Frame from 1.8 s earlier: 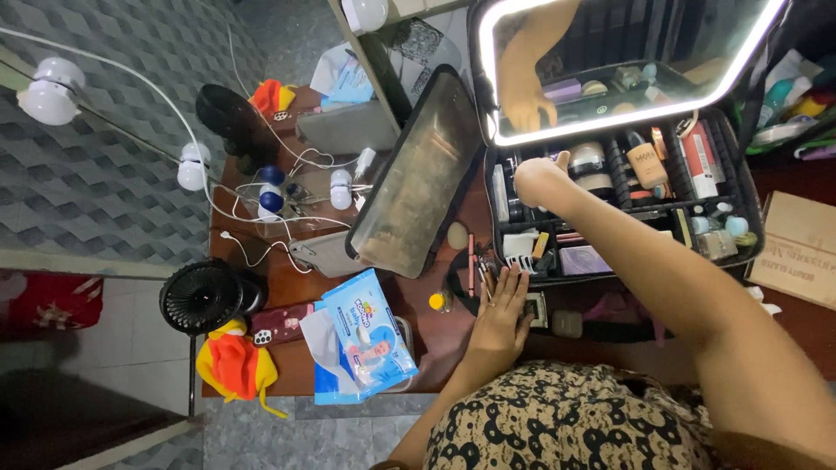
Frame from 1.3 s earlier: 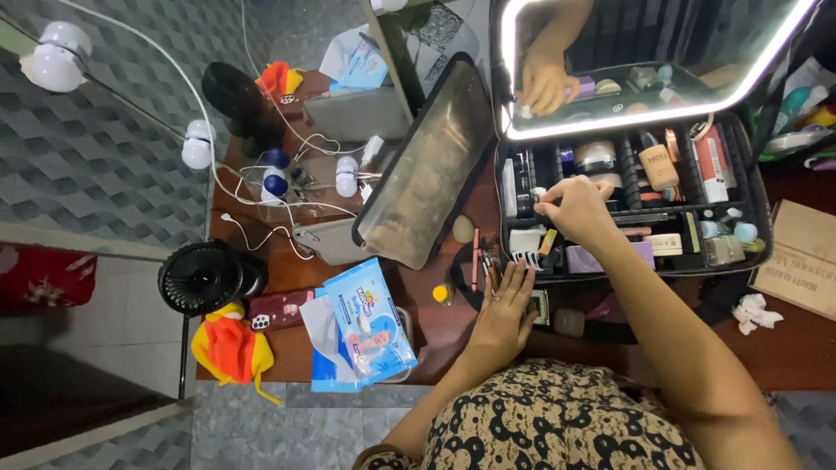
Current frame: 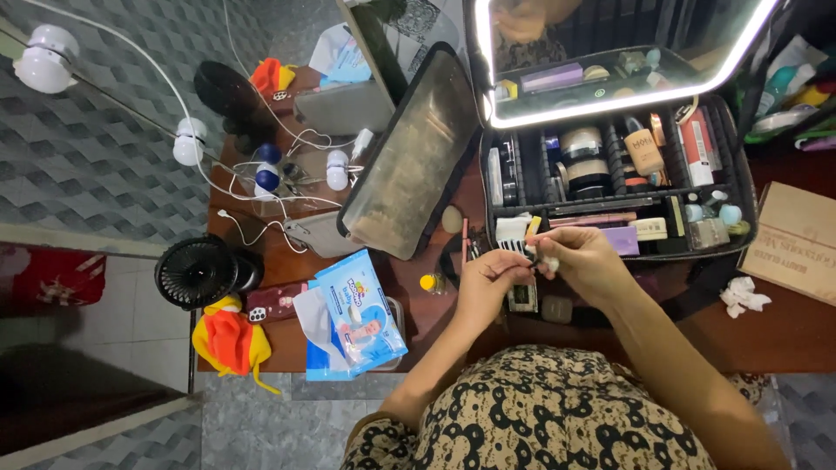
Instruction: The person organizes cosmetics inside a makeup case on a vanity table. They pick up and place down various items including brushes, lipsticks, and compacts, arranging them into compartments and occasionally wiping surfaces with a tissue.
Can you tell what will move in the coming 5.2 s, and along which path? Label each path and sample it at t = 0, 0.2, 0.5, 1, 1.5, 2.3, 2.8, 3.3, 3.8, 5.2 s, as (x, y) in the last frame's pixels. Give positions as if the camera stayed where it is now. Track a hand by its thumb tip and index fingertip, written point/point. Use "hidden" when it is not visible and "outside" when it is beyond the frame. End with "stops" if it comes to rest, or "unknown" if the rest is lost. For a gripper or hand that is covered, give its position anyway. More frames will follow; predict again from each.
small white tissue wad: (550, 265) (556, 266) (559, 277) (564, 296) (568, 306) (585, 306) hidden hidden hidden hidden
square gold compact: (522, 296) (522, 296) (522, 296) (522, 296) (522, 296) (535, 306) (513, 284) (511, 287) (512, 281) (569, 298)
thin dark brown makeup pencil: (529, 256) (532, 275) (512, 318) (501, 323) (500, 310) stops
left hand: (526, 268)/(529, 260) (530, 279)/(529, 271) (516, 295)/(525, 290) (493, 322)/(500, 313) (491, 321)/(484, 311) (535, 334)/(534, 290) (478, 271)/(513, 253) (501, 272)/(516, 256) (495, 265)/(511, 246) (492, 305)/(492, 297)
right hand: (539, 243)/(532, 242) (556, 240)/(542, 248) (543, 275)/(549, 282) (531, 298)/(536, 301) (564, 300)/(560, 294) (590, 304)/(582, 292) (522, 297)/(521, 295) (524, 269)/(519, 280) (532, 292)/(532, 292) (581, 302)/(585, 298)

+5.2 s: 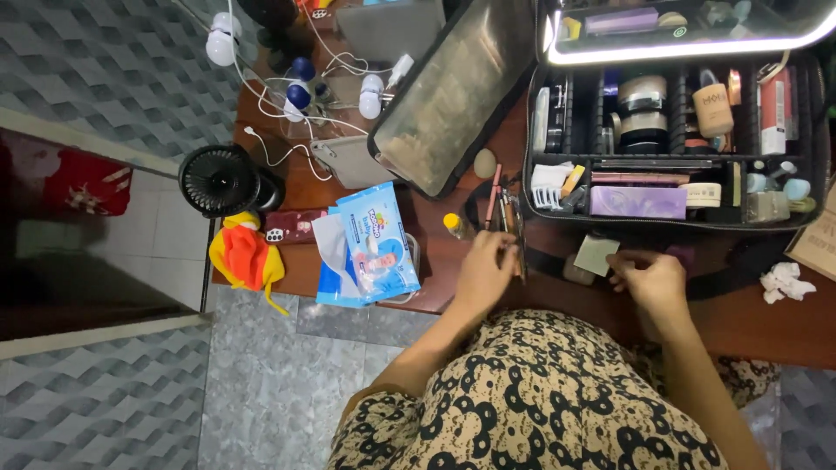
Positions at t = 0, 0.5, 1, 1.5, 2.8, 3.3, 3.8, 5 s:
left hand: (515, 248)/(515, 241) (489, 252)/(488, 246) (494, 251)/(490, 253) (485, 259)/(477, 227) (415, 254)/(433, 273) (437, 270)/(462, 282) (439, 274)/(467, 280) (585, 264)/(590, 246)
right hand: (608, 259)/(612, 257) (515, 259)/(530, 241) (522, 252)/(520, 218) (525, 261)/(523, 230) (665, 74)/(654, 65) unknown

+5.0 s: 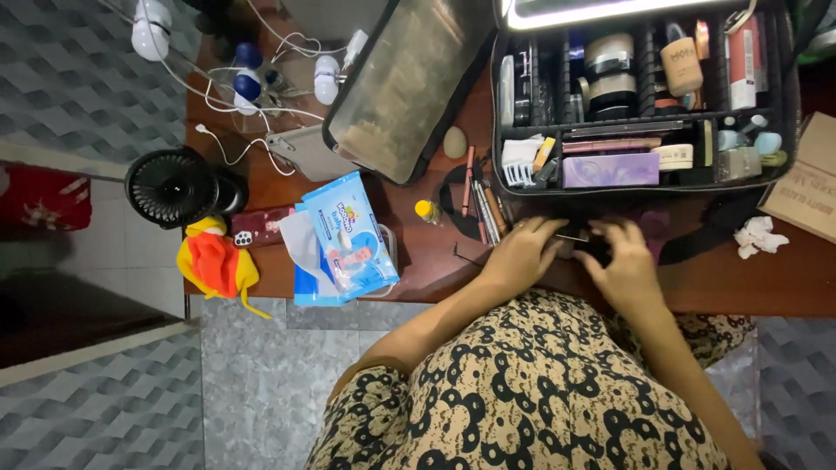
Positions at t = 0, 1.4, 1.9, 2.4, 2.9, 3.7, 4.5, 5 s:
small white tissue wad: (584, 236) (521, 235) (530, 232) (520, 199) (527, 185) hidden hidden (577, 257)
bunch of copper and black makeup pencils: (495, 210) (497, 213) (496, 217) (523, 228) (522, 230) (514, 220) (497, 193) (532, 205)
left hand: (560, 245)/(564, 226) (472, 211)/(469, 213) (491, 209)/(504, 200) (518, 214)/(532, 197) (511, 216)/(527, 205) (509, 201)/(528, 189) (477, 178)/(491, 166) (512, 186)/(531, 190)
right hand: (584, 253)/(591, 225) (508, 243)/(522, 235) (523, 236)/(521, 229) (526, 203)/(530, 211) (537, 196)/(532, 205) (513, 221)/(510, 226) (532, 227)/(538, 220) (553, 221)/(576, 257)

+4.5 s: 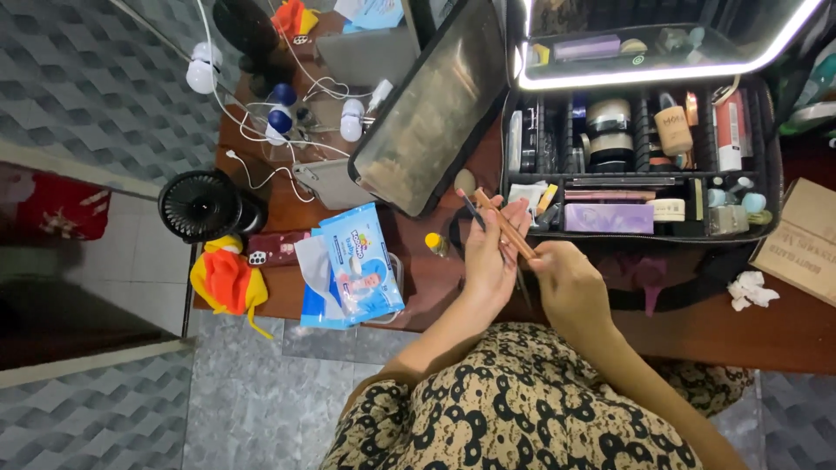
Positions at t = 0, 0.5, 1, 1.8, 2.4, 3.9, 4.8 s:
small white tissue wad: hidden (577, 290) (567, 290) (548, 228) (517, 260) (519, 234) (611, 241)
bunch of copper and black makeup pencils: (504, 227) (536, 239) (530, 236) (545, 260) (537, 233) (529, 249) (548, 245)
left hand: (487, 212)/(500, 203) (519, 222)/(536, 226) (516, 220)/(539, 226) (546, 248)/(565, 239) (474, 231)/(542, 221) (505, 237)/(541, 257) (540, 256)/(543, 246)
right hand: (536, 260)/(541, 255) (555, 256)/(576, 291) (571, 257)/(555, 282) (556, 233)/(554, 235) (529, 256)/(526, 262) (541, 229)/(533, 233) (609, 228)/(592, 225)

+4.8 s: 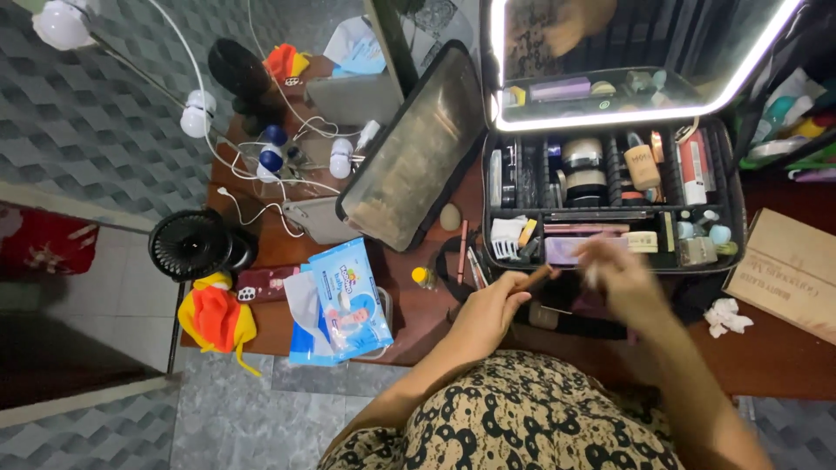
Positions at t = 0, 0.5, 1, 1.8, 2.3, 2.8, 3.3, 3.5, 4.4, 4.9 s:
small white tissue wad: (592, 275) (577, 173) hidden hidden hidden hidden hidden hidden (511, 263) (507, 279)
bunch of copper and black makeup pencils: (533, 278) (546, 192) (530, 172) stops
bunch of silver and orange makeup pencils: (475, 269) (475, 269) (475, 269) (483, 274) (483, 270) (480, 286) (479, 282) (473, 281) (499, 291) (502, 282)
thin dark brown makeup pencil: (510, 313) (510, 313) (510, 313) hidden hidden hidden (494, 283) (513, 290) (517, 300) (516, 272)
left hand: (524, 291)/(527, 280) (495, 270)/(492, 231) (484, 296)/(497, 286) (489, 275)/(464, 268) (470, 284)/(466, 275) (480, 289)/(472, 278) (482, 285)/(472, 279) (477, 283)/(479, 275) (507, 274)/(522, 276) (507, 264)/(523, 263)
right hand: (589, 263)/(573, 260) (569, 192)/(561, 193) (543, 182)/(521, 162) (514, 301)/(517, 315) (506, 304)/(512, 311) (491, 312)/(504, 305) (497, 309)/(508, 305) (508, 311)/(516, 311) (523, 269)/(516, 271) (519, 283)/(514, 289)

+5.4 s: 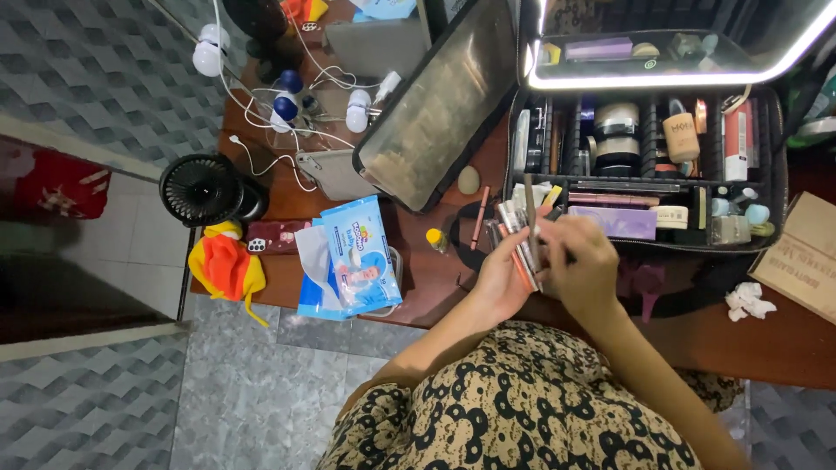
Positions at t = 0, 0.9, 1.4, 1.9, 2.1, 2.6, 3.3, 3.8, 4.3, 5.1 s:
small white tissue wad: hidden hidden (552, 237) (569, 269) (600, 249) (540, 265) hidden hidden hidden (576, 226)
bunch of silver and orange makeup pencils: (520, 248) (534, 257) (549, 276) (532, 285) (537, 285) (535, 290) (552, 303) (541, 282) (535, 248) (529, 230)
thin dark brown makeup pencil: (533, 225) (547, 246) (561, 279) (547, 281) (552, 283) (548, 288) hidden hidden hidden hidden
left hand: (529, 224)/(544, 224) (534, 231)/(565, 224) (569, 267)/(582, 253) (536, 257)/(551, 246) (529, 249)/(568, 251) (560, 297)/(564, 268) (561, 284)/(576, 295) (554, 321)/(559, 317) (557, 270)/(534, 293) (538, 257)/(541, 276)
right hand: (543, 232)/(538, 230) (551, 253)/(543, 256) (563, 238)/(553, 237) (574, 259)/(567, 255) (608, 242)/(600, 235) (559, 265)/(546, 270) (558, 273)/(545, 259) (517, 283)/(529, 281) (517, 252)/(522, 251) (559, 194)/(535, 177)

